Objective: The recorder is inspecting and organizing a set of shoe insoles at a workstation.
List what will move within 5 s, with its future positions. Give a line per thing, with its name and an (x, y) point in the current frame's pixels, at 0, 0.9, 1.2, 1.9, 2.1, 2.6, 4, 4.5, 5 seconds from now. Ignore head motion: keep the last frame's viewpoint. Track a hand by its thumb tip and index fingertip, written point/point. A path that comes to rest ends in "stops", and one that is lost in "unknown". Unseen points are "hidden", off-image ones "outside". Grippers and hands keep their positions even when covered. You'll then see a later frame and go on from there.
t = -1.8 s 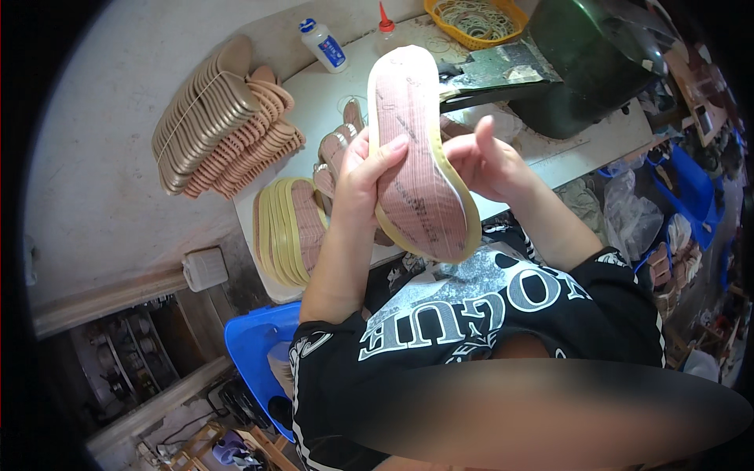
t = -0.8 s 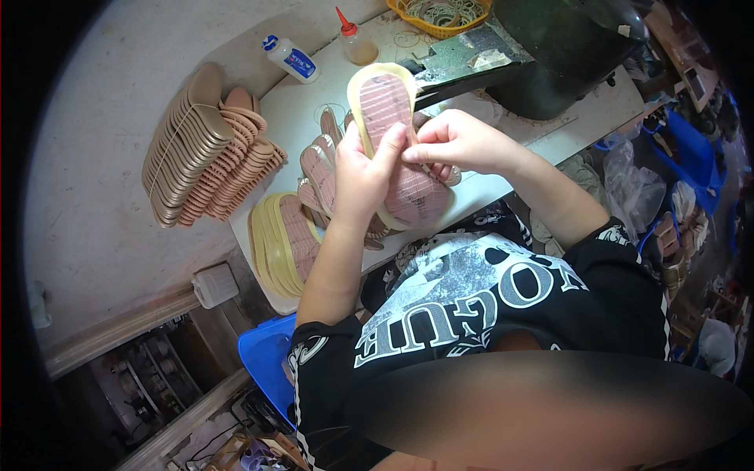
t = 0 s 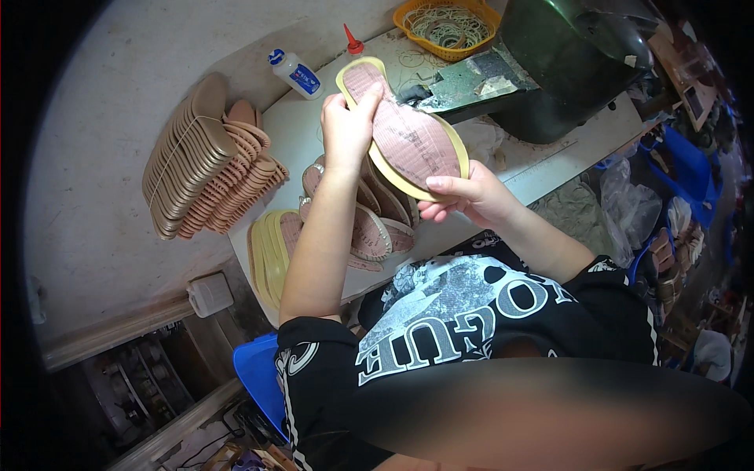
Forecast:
pink insole with gold edging: (401, 132) (373, 131) (349, 133) (353, 155) (353, 158) (367, 165) (378, 175) (372, 161) (377, 156)
left hand: (375, 87)/(365, 94) (371, 132)/(364, 104) (357, 132)/(315, 85) (372, 170)/(366, 142) (372, 175)/(363, 145) (354, 153)/(354, 138) (374, 160)/(361, 145) (378, 152)/(360, 129) (395, 156)/(362, 115)
right hand: (434, 181)/(420, 182) (396, 143)/(381, 154) (401, 194)/(386, 191) (429, 189)/(422, 170) (430, 194)/(425, 183) (426, 197)/(416, 154) (449, 170)/(436, 153) (456, 143)/(457, 134) (446, 147)/(451, 132)

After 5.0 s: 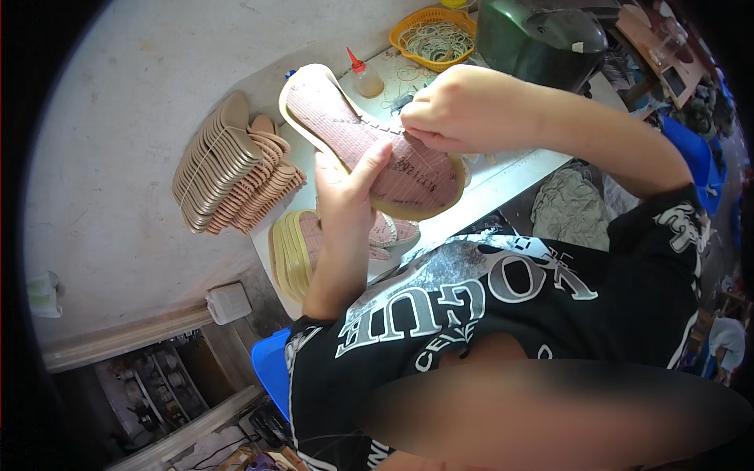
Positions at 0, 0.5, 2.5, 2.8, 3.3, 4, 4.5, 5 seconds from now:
pink insole with gold edging: (371, 147) (389, 147) (372, 151) (378, 173) (416, 169) (397, 140) (396, 122) (382, 135)
left hand: (384, 145)/(360, 119) (376, 131)/(371, 127) (382, 128)/(376, 134) (389, 127)/(381, 146) (399, 144)/(385, 165) (373, 110)/(360, 131) (397, 128)/(403, 95) (391, 132)/(379, 132)
right hand: (420, 136)/(425, 126) (424, 187)/(412, 197) (406, 121)/(392, 139) (403, 122)/(397, 135) (411, 151)/(410, 154) (421, 172)/(414, 186) (414, 137)/(403, 151) (416, 124)/(404, 149)

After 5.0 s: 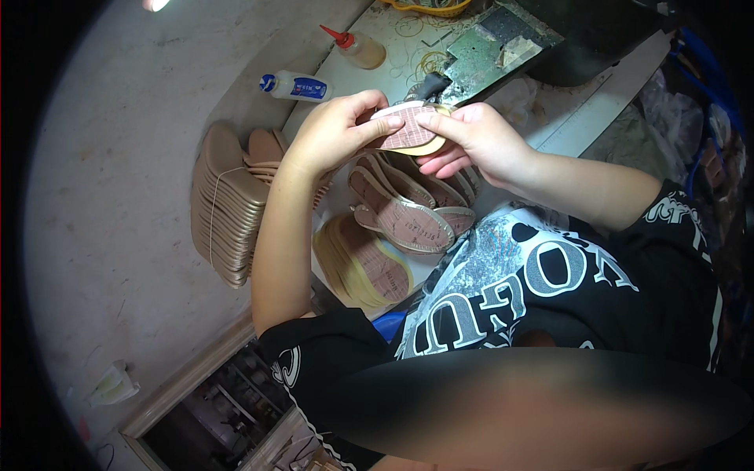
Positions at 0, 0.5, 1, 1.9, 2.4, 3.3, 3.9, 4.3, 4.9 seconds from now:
pink insole with gold edging: (386, 130) (363, 169) (425, 161) (370, 198) (387, 196) stops
pink insole with gold edging: (376, 261) (376, 261) (376, 261) (376, 261) (363, 243) (392, 194) (385, 168) (403, 142) (391, 133)
left hand: (396, 125)/(382, 126) (378, 122)/(369, 136) (384, 115)/(380, 150) (309, 210)/(325, 209) (386, 248)/(363, 249) (393, 172)/(399, 161) (396, 136)/(382, 131) (382, 100)/(375, 99) (380, 86)/(343, 75)
right hand: (424, 114)/(418, 143) (391, 103)/(386, 119) (401, 113)/(401, 126) (399, 205)/(402, 207) (460, 198)/(461, 173) (431, 198)/(421, 203) (421, 172)/(429, 177) (447, 157)/(437, 156) (422, 148)/(411, 152)

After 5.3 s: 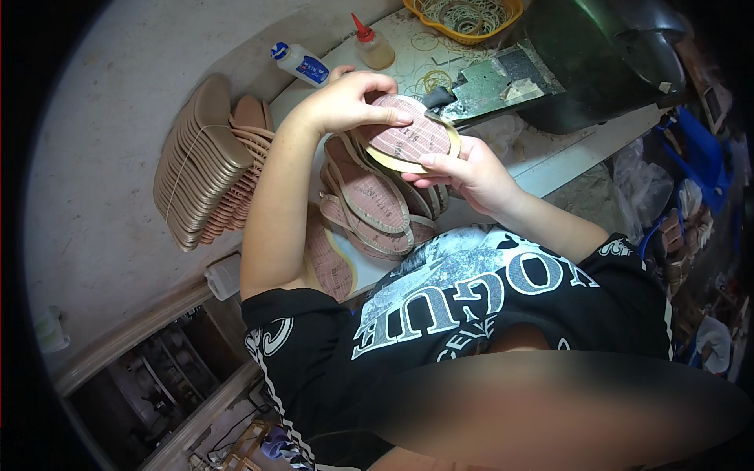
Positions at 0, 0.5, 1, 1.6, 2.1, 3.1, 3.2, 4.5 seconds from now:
pink insole with gold edging: (401, 130) (386, 135) (415, 180) (427, 161) (415, 132) (389, 139) (389, 140) (415, 147)
left hand: (403, 125)/(385, 105) (390, 117)/(366, 114) (409, 128)/(396, 151) (398, 123)/(381, 141) (379, 87)/(367, 113) (398, 126)/(381, 129) (399, 126)/(382, 131) (339, 99)/(356, 120)
right hand: (427, 149)/(408, 149) (430, 126)/(415, 147) (435, 130)/(426, 140) (425, 147)/(423, 153) (441, 180)/(431, 194) (428, 117)/(409, 137) (427, 115)/(408, 134) (428, 150)/(417, 164)

